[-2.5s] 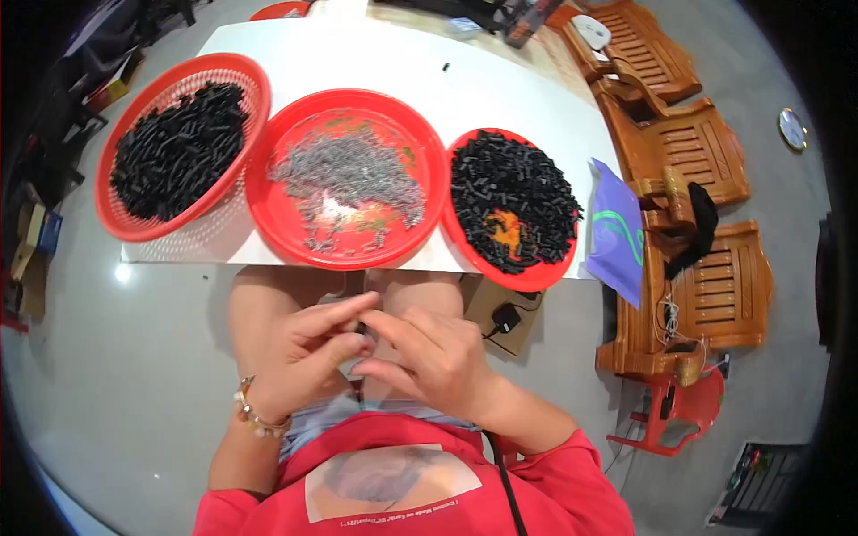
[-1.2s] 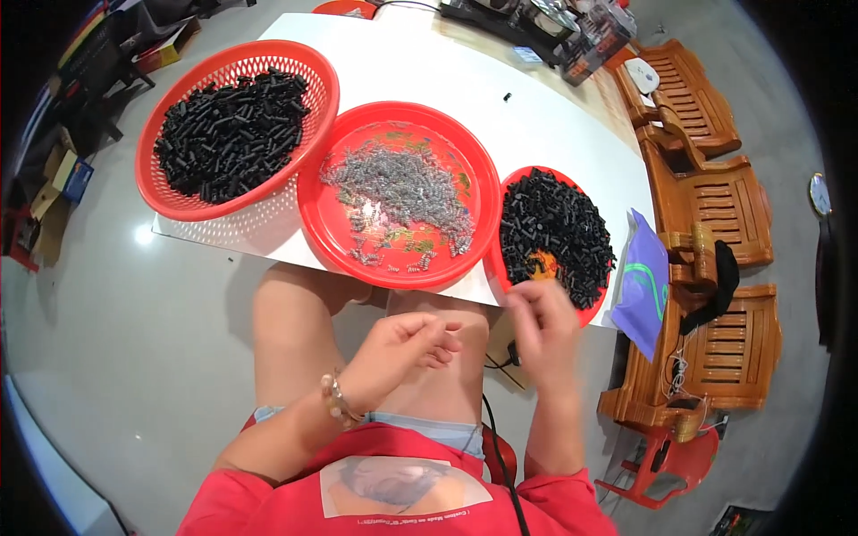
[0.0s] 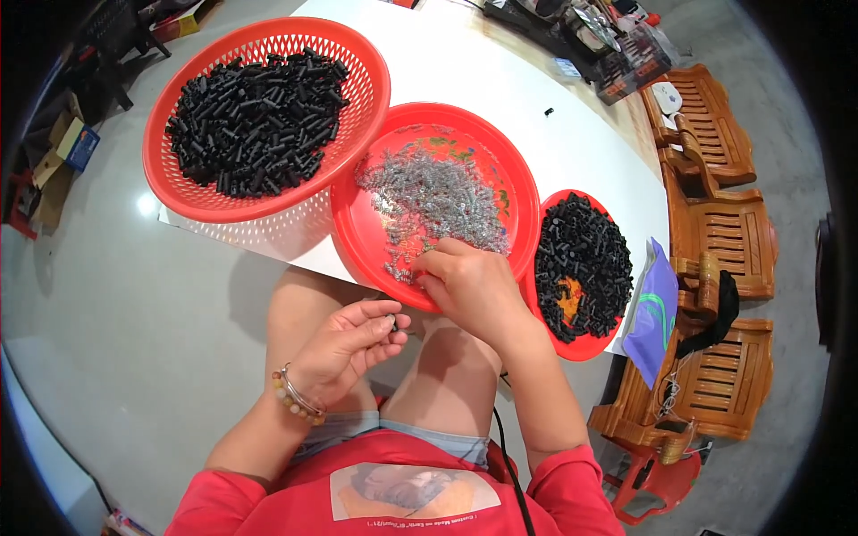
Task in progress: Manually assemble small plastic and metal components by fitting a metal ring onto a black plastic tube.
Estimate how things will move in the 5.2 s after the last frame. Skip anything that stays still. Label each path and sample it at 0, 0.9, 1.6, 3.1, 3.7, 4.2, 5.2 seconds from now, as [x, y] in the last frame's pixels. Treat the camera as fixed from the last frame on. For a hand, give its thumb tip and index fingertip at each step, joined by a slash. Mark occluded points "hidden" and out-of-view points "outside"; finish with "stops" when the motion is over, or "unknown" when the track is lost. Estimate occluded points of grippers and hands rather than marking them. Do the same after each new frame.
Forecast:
black plastic tube: [394, 326] [412, 344] [432, 383] [441, 344] [464, 386] [463, 395] [452, 390]
small metal spring: hidden [435, 353] [446, 385] hidden hidden hidden hidden
black plastic insert: hidden hidden hidden [556, 326] [478, 387] [472, 401] [451, 411]
left hand: [384, 320]/[398, 306] [410, 351]/[418, 323] [427, 391]/[450, 369] [425, 337]/[442, 327] [444, 378]/[460, 367] [448, 384]/[461, 369] [450, 394]/[465, 368]
right hand: [429, 275]/[428, 268] [453, 359]/[458, 352] [463, 388]/[468, 382] [548, 332]/[553, 323] [474, 389]/[490, 382] [469, 397]/[484, 392] [449, 424]/[477, 391]

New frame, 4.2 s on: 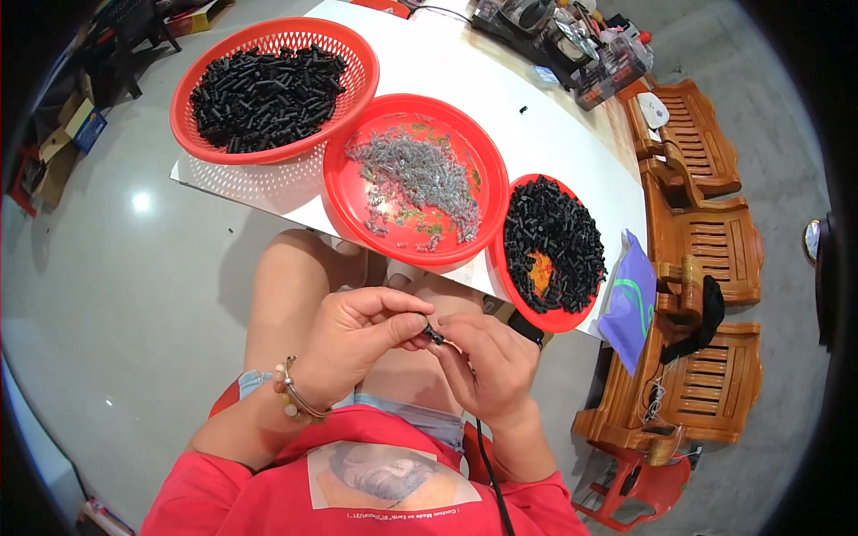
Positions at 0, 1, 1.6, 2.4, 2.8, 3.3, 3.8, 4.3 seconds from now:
black plastic tube: [429, 331] [418, 325] [427, 345] [423, 353] [409, 324] hidden hidden hidden
black plastic insert: [438, 339] [418, 346] [417, 359] [418, 359] [402, 331] hidden hidden hidden
left hand: [415, 317]/[428, 307] [416, 326]/[432, 307] [413, 360]/[438, 308] [401, 385]/[429, 332] [397, 342]/[421, 299] [248, 121]/[253, 95] [331, 199]/[338, 180] [396, 286]/[413, 279]
right hand: [436, 339]/[449, 329] [416, 363]/[442, 327] [410, 360]/[443, 344] [400, 359]/[437, 351] [401, 340]/[432, 326] [544, 280]/[546, 273] [540, 275]/[545, 276] [409, 295]/[410, 276]

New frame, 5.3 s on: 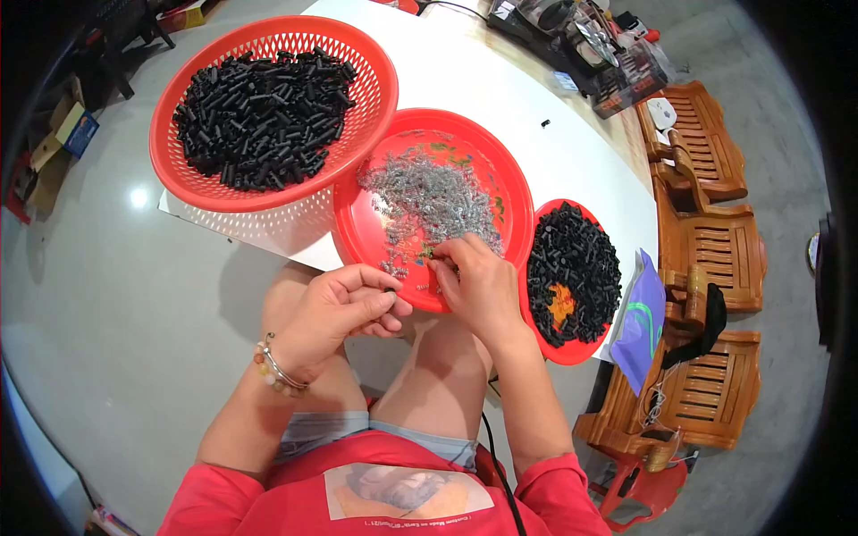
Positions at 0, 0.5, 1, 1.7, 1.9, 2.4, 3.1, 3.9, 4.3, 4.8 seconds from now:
black plastic tube: [394, 303] [378, 284] [375, 279] [373, 280] [381, 283] [399, 331] [395, 353] [408, 329] [409, 334] [402, 334]
small metal spring: hidden hidden hidden [422, 290] [402, 307] [417, 334] hidden hidden hidden hidden
left hand: [387, 297]/[398, 288] [375, 287]/[385, 276] [373, 283]/[382, 273] [366, 271]/[377, 262] [369, 273]/[382, 265] [391, 310]/[412, 308] [394, 317]/[397, 340] [399, 321]/[403, 316] [400, 326]/[409, 319] [394, 327]/[409, 316]
right hand: [440, 261]/[447, 257] [434, 267]/[436, 259] [431, 274]/[435, 268] [434, 288]/[438, 280] [415, 315]/[420, 305] [435, 345]/[442, 340] [422, 368]/[429, 353] [521, 339]/[521, 338] [582, 313]/[581, 308] [570, 297]/[573, 303]

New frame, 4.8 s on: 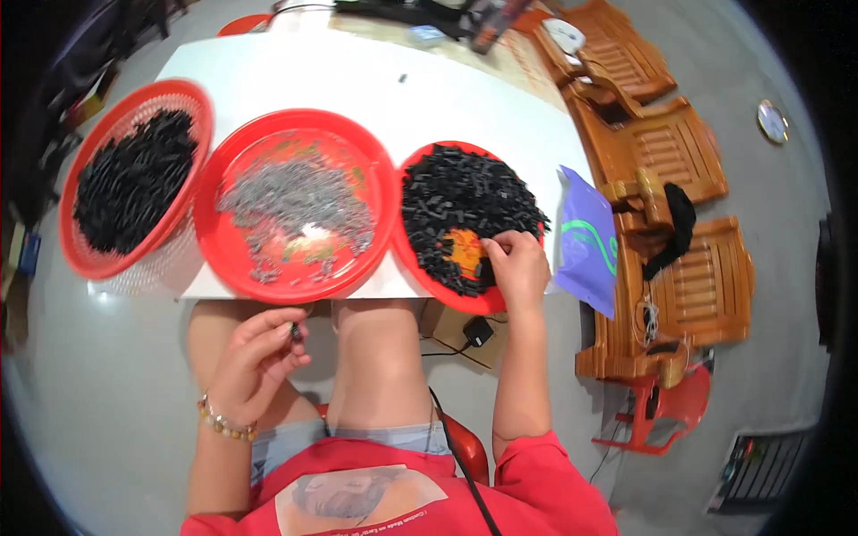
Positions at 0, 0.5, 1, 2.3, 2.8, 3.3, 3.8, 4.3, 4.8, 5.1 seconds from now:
black plastic tube: [295, 332] [309, 333] [326, 344] [317, 349] [321, 365] [327, 368] [330, 377] [316, 364] hidden hidden
black plastic insert: hidden [450, 269] [353, 344] [325, 369] [321, 384] [327, 384] [329, 392] [315, 373] hidden hidden
left hand: [283, 328]/[299, 313] [294, 334]/[310, 315] [310, 346]/[325, 329] [311, 357]/[329, 325] [317, 371]/[328, 306] [339, 434]/[338, 331] [336, 439]/[338, 345] [318, 387]/[327, 328] [135, 220]/[134, 196] [124, 202]/[120, 175]
right hand: [492, 242]/[499, 247] [448, 277]/[458, 273] [355, 352]/[350, 332] [328, 382]/[335, 348] [321, 396]/[312, 352] [330, 391]/[327, 355] [330, 397]/[329, 367] [321, 383]/[326, 352] [456, 269]/[457, 258] [473, 256]/[475, 252]

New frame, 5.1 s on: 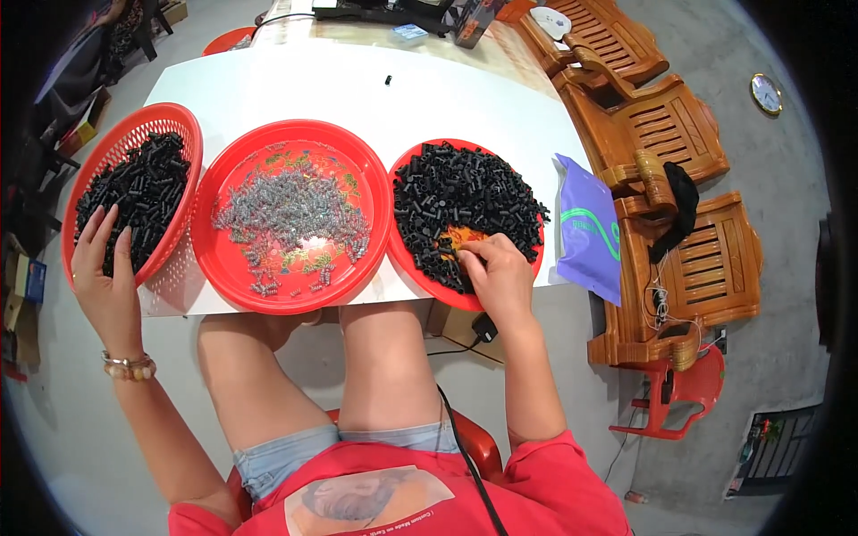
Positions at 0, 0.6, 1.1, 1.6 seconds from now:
black plastic tube: hidden hidden [398, 295] [300, 346]
left hand: [120, 233]/[113, 207] [238, 328]/[240, 315] [333, 348]/[339, 335] [292, 348]/[308, 336]
right hand: [468, 253]/[469, 249] [460, 247]/[456, 240] [416, 306]/[413, 293] [339, 311]/[318, 297]

